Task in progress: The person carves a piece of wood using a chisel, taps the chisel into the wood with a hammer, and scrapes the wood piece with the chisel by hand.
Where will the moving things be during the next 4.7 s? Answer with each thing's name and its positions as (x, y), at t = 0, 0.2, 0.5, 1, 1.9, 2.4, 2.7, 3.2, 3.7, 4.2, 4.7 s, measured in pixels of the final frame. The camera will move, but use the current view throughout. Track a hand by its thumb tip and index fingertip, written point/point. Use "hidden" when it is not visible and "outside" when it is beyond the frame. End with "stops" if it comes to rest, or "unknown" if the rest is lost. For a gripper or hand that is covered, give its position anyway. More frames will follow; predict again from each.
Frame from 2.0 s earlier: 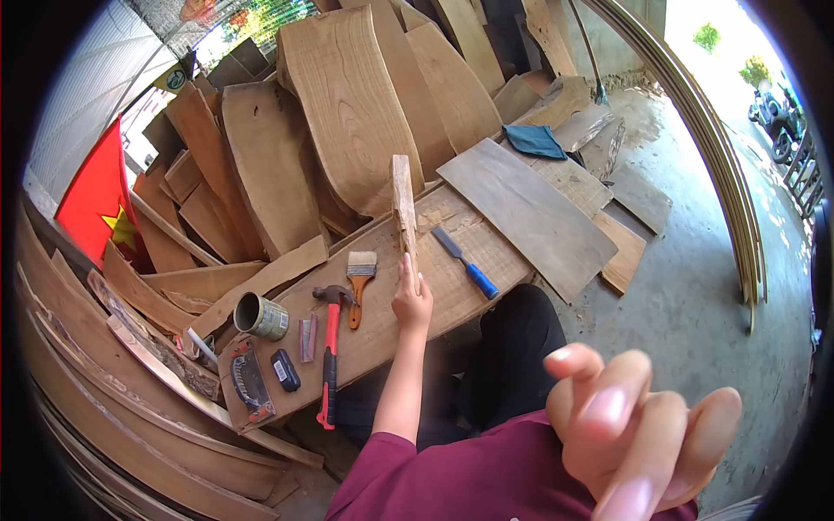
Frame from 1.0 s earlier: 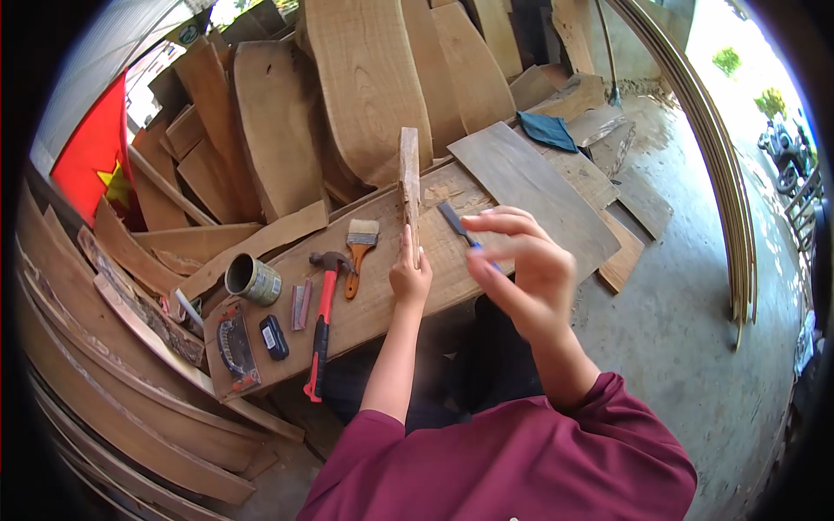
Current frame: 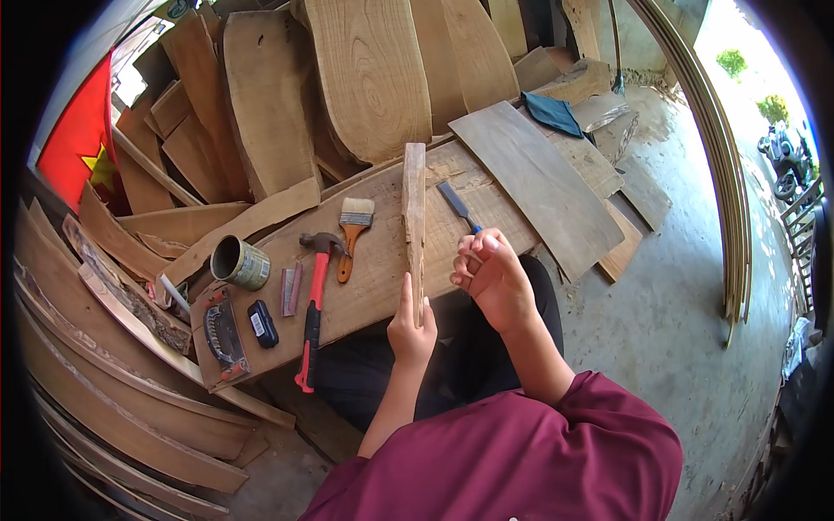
rough narrow piece of wood: (414, 229) (417, 229) (424, 227) (426, 226) (428, 226) (428, 226) (427, 228) (416, 212) (400, 182) stops
blue-handled chisel: (467, 218) (467, 218) (467, 218) (467, 218) (467, 218) (467, 218) (468, 220) (468, 222) (448, 227) (453, 219) (447, 219)
left hand: (427, 301)/(406, 274) (429, 304)/(410, 277) (432, 306)/(418, 278) (431, 308)/(420, 278) (432, 315)/(421, 280) (432, 311)/(422, 277) (433, 311)/(420, 280) (427, 283)/(405, 259) (423, 246)/(399, 224) (424, 247)/(409, 220) (422, 247)/(407, 219)
right hand: (490, 240)/(479, 247) (496, 238)/(483, 250) (494, 246)/(486, 260) (478, 238)/(452, 241) (469, 245)/(444, 255) (461, 244)/(445, 230) (478, 245)/(495, 228) (470, 245)/(481, 236) (453, 249)/(454, 233) (457, 238)/(458, 220) (455, 235)/(453, 218)

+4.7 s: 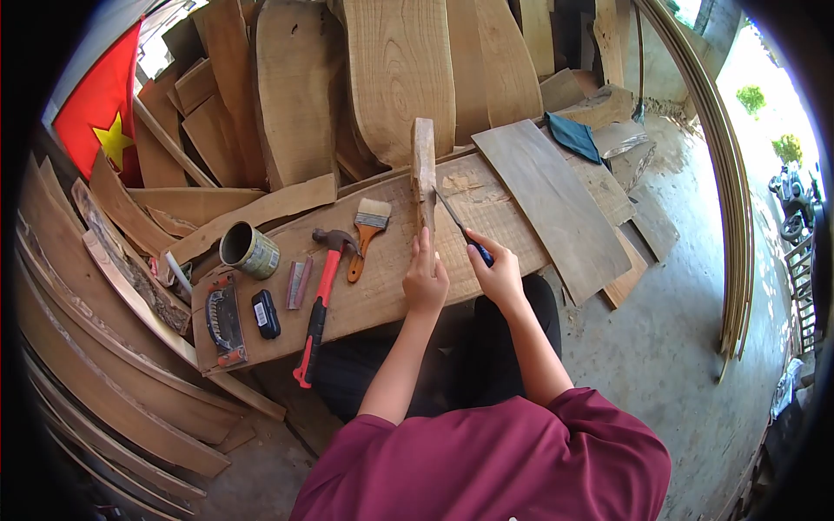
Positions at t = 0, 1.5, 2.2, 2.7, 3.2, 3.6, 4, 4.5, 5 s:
blue-handled chisel: (464, 231) (452, 229) (452, 206) (449, 204) (447, 204) (447, 195) (453, 213) stops
right hand: (470, 247)/(470, 231) (455, 246)/(457, 232) (456, 223)/(457, 210) (454, 223)/(454, 206) (453, 223)/(452, 207) (449, 216)/(449, 201) (455, 230)/(455, 213) (459, 232)/(456, 214) (460, 238)/(460, 219)

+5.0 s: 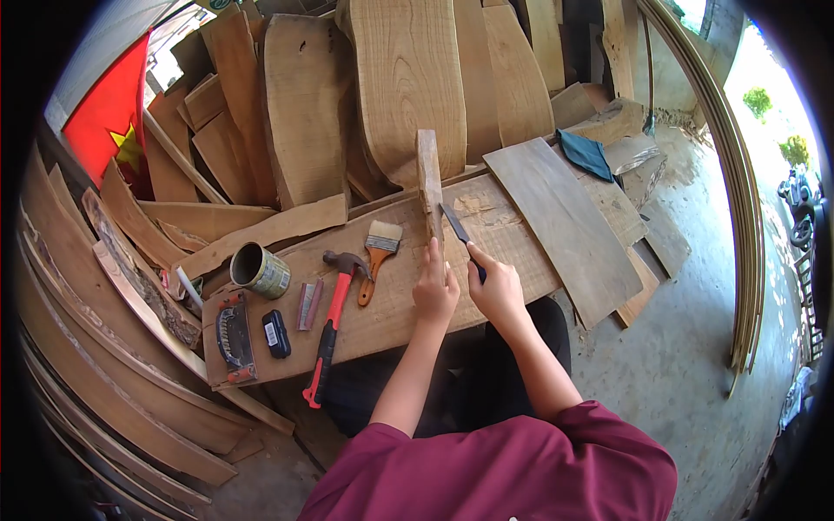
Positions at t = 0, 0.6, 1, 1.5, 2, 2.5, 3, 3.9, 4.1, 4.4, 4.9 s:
blue-handled chisel: (467, 244) (461, 239) (464, 247) (458, 237) (451, 238) (453, 239) (460, 245) (459, 239) (455, 211) (473, 259) (508, 304)
right hand: (471, 264)/(471, 245) (463, 265)/(464, 243) (466, 272)/(467, 251) (459, 261)/(460, 241) (451, 263)/(455, 240) (452, 266)/(455, 244) (460, 267)/(461, 245) (461, 261)/(460, 242) (456, 234)/(457, 216) (474, 271)/(478, 255) (531, 280)/(457, 277)

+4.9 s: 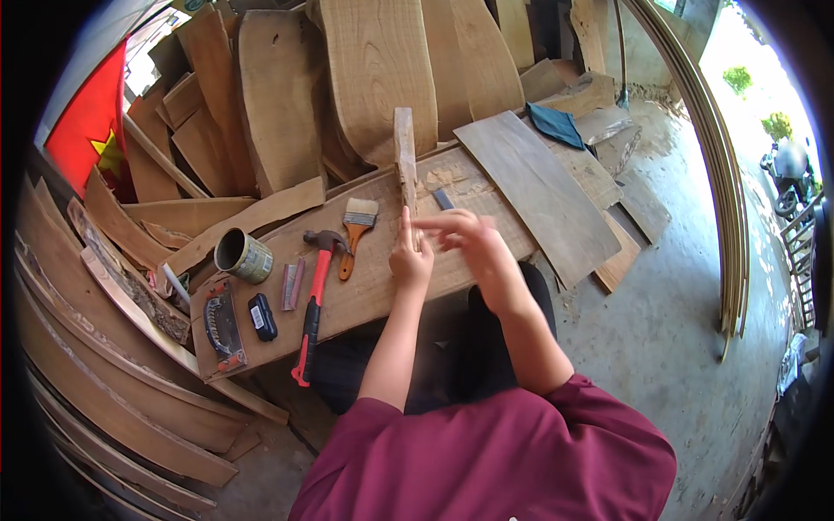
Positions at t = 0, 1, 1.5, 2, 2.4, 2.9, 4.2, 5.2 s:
rough narrow piece of wood: (407, 171) (411, 176) (410, 176) (411, 176) (412, 176) (408, 196) (420, 236) (423, 242)
left hand: (424, 236)/(406, 209) (422, 236)/(407, 207) (422, 235)/(407, 207) (422, 235)/(408, 206) (423, 232)/(409, 205) (424, 256)/(405, 229) (446, 310)/(415, 285) (437, 298)/(434, 289)
right hand: (496, 221)/(426, 229) (707, 366)/(636, 482) (709, 384)/(662, 449) (713, 400)/(692, 411) (714, 416)/(707, 389) (537, 254)/(480, 259) (461, 287)/(460, 285) (445, 302)/(446, 299)

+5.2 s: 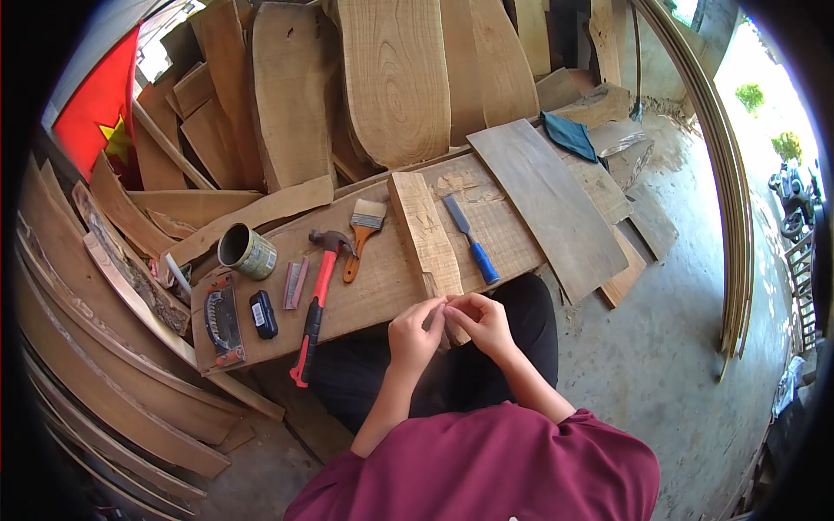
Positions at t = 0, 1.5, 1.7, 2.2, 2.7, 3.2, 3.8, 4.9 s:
rough narrow piece of wood: (430, 250) (423, 239) (420, 221) (441, 235) (444, 251) (441, 244) hidden (447, 242)
red and black claw hammer: hidden (301, 307) (303, 307) (312, 309) (354, 329) (403, 302) (425, 299) (432, 282)
left hand: (441, 307)/(439, 298) (326, 322)/(315, 311) (325, 321)/(305, 312) (331, 317)/(316, 318) (377, 344)/(380, 349) (412, 298)/(401, 293) (417, 300)/(406, 294) (417, 293)/(404, 290)
right hand: (449, 311)/(451, 308) (448, 317)/(442, 281) (444, 289)/(447, 254) (465, 292)/(473, 268) (481, 307)/(478, 300) (441, 298)/(452, 266) unknown

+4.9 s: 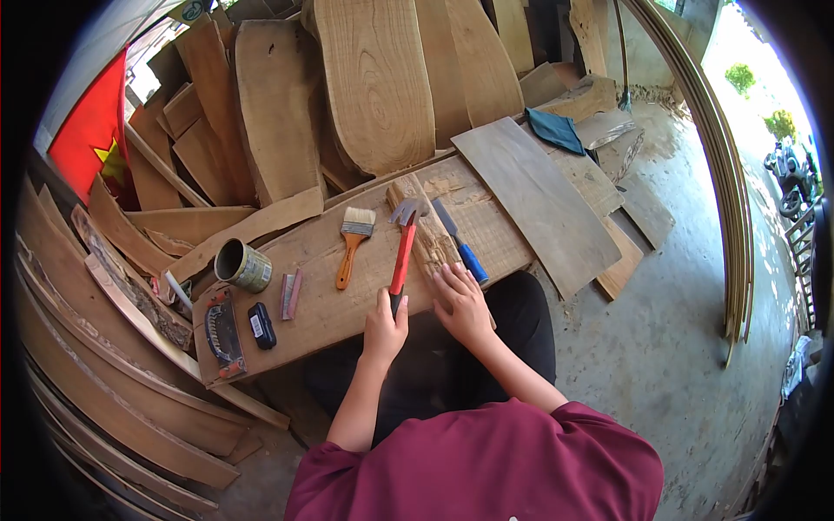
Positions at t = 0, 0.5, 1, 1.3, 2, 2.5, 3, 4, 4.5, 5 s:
red and black claw hammer: (396, 287) (394, 283) (386, 262) (390, 272) (391, 276) (404, 289) (401, 285) (390, 309) (384, 310) (319, 295)
left hand: (407, 297)/(394, 294) (401, 296)/(388, 294) (395, 265)/(381, 266) (401, 275)/(387, 273) (401, 282)/(387, 280) (412, 294)/(396, 290) (409, 293)/(393, 288) (397, 313)/(383, 313) (394, 314)/(380, 313) (326, 299)/(311, 286)

